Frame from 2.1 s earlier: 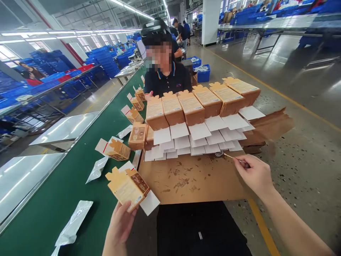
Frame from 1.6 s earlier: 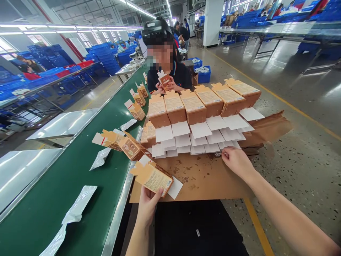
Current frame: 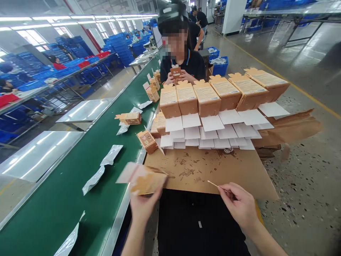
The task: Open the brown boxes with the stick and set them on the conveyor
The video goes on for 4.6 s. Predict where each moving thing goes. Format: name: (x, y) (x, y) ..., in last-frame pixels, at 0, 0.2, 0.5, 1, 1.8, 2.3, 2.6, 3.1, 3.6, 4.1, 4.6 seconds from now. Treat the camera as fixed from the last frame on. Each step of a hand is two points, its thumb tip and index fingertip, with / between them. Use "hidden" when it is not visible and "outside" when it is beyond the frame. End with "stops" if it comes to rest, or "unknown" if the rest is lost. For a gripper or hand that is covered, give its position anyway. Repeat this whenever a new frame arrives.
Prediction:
thin wooden stick: (214, 184) (217, 181) (222, 175) (228, 172) (201, 180) (186, 185) (196, 178) (206, 185) (225, 174) (241, 172) (245, 171)
brown carton with white flaps: (147, 181) (107, 177) (137, 124) stops
brown carton with white flaps: (147, 141) (147, 141) (147, 141) (152, 151) (161, 172) (172, 166) (177, 169) (179, 172) (109, 169) (112, 150) (112, 150)
brown carton with white flaps: hidden hidden hidden hidden hidden (151, 120) (151, 120) (151, 120) (151, 120) (151, 120) (158, 137)
left hand: (160, 182)/(144, 177) (131, 174)/(108, 179) (134, 171)/(117, 171) unknown
right hand: (218, 184)/(217, 194) (221, 182)/(221, 190) (225, 175)/(226, 183) (234, 176)/(233, 182) (232, 150)/(229, 155) (190, 184)/(190, 194) (201, 179)/(198, 187) (212, 185)/(209, 194) (230, 176)/(228, 182) (243, 173)/(242, 179) (250, 174)/(248, 179)

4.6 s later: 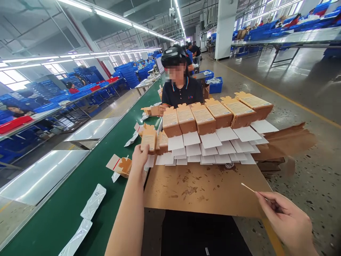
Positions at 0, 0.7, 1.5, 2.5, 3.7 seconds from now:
thin wooden stick: (249, 188) (222, 191) (196, 193) (224, 194) (240, 183)
brown carton with white flaps: (160, 153) (171, 181) (174, 183) hidden (138, 140)
brown carton with white flaps: hidden (155, 136) (155, 136) (155, 136) (139, 164)
right hand: (254, 192)/(254, 198) (235, 165)/(233, 171) (201, 194)/(199, 203) (229, 195)/(228, 203) (246, 184)/(244, 191)

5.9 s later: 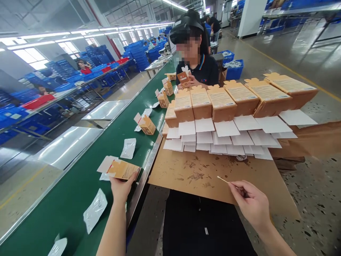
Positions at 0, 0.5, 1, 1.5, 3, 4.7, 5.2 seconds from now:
thin wooden stick: (224, 181) (226, 179) (243, 183) (249, 161) (211, 186) (254, 177) (244, 158)
brown carton with white flaps: (123, 169) (128, 161) (166, 94) stops
brown carton with white flaps: (166, 130) (166, 130) (155, 145) (139, 167) (182, 173) (154, 116) (154, 116)
brown carton with white flaps: hidden hidden hidden hidden (168, 116) (155, 116) (164, 166)
right hand: (228, 182)/(228, 190) (232, 182)/(232, 190) (248, 186)/(248, 193) (252, 161)/(251, 170) (216, 185)/(214, 195) (262, 179)/(258, 187) (247, 156)/(246, 163)

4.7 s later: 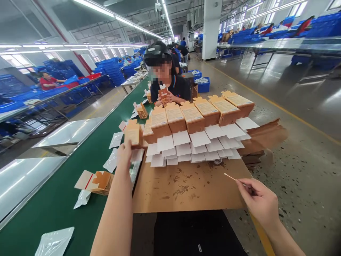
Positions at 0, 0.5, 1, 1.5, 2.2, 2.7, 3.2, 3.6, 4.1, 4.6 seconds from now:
thin wooden stick: (231, 178) (222, 161) (178, 204) (197, 196) (213, 186) (223, 182) (222, 162) (224, 164) (183, 196) (197, 196)
brown carton with white flaps: (133, 134) (146, 187) (155, 185) (163, 192) (134, 127) stops
brown carton with white flaps: hidden hidden hidden hidden hidden (144, 135) (127, 170) (151, 180) (155, 182) (165, 189)
left hand: (133, 136)/(133, 141) (156, 196)/(150, 188) (166, 196)/(155, 188) (172, 201)/(160, 197) (106, 200)/(67, 212) (145, 130)/(145, 135) (123, 183)/(123, 174) (160, 192)/(154, 183) (167, 192)/(156, 183) (174, 199)/(161, 191)
right hand: (236, 179)/(236, 186) (224, 159)/(224, 166) (181, 203)/(180, 214) (201, 196)/(200, 207) (216, 186)/(216, 194) (230, 183)/(228, 189) (224, 162)/(222, 167) (227, 165)/(227, 173) (185, 196)/(184, 207) (202, 195)/(202, 207)

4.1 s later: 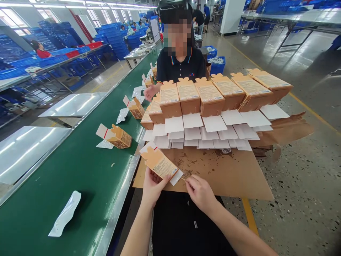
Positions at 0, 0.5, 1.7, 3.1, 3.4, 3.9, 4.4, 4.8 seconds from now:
thin wooden stick: (184, 179) (200, 181) (230, 173) (186, 178) (201, 176) (211, 179) (230, 172) (239, 174)
brown carton with white flaps: (160, 164) (169, 171) (126, 124) stops
brown carton with white flaps: hidden hidden (148, 118) (162, 167) (170, 173) (137, 171) (75, 162) (75, 162)
left hand: (169, 173)/(158, 164) (175, 180)/(163, 172) (148, 113)/(146, 118) (168, 173)/(155, 166) (176, 179)/(162, 171) (153, 173)/(136, 169) (111, 156)/(88, 154) (134, 104)/(133, 108)
right hand: (186, 179)/(185, 189) (205, 181)/(203, 191) (236, 175)/(233, 180) (189, 178)/(186, 187) (206, 176)/(203, 185) (215, 179)/(214, 187) (233, 174)/(231, 179) (244, 179)/(242, 183)

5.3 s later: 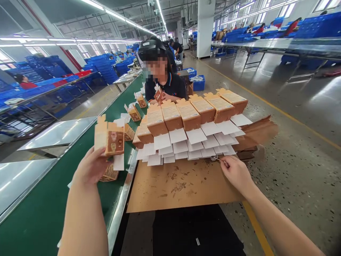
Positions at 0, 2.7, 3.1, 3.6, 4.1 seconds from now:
thin wooden stick: (220, 160) hidden (227, 172) (218, 158) (184, 195)
brown carton with white flaps: (109, 137) (85, 184) stops
brown carton with white flaps: hidden (132, 129) (116, 130) (150, 186) (153, 182)
left hand: (110, 144)/(112, 143) (110, 144)/(106, 145) (118, 132)/(119, 135) (154, 192)/(148, 185) (161, 188)/(153, 184)

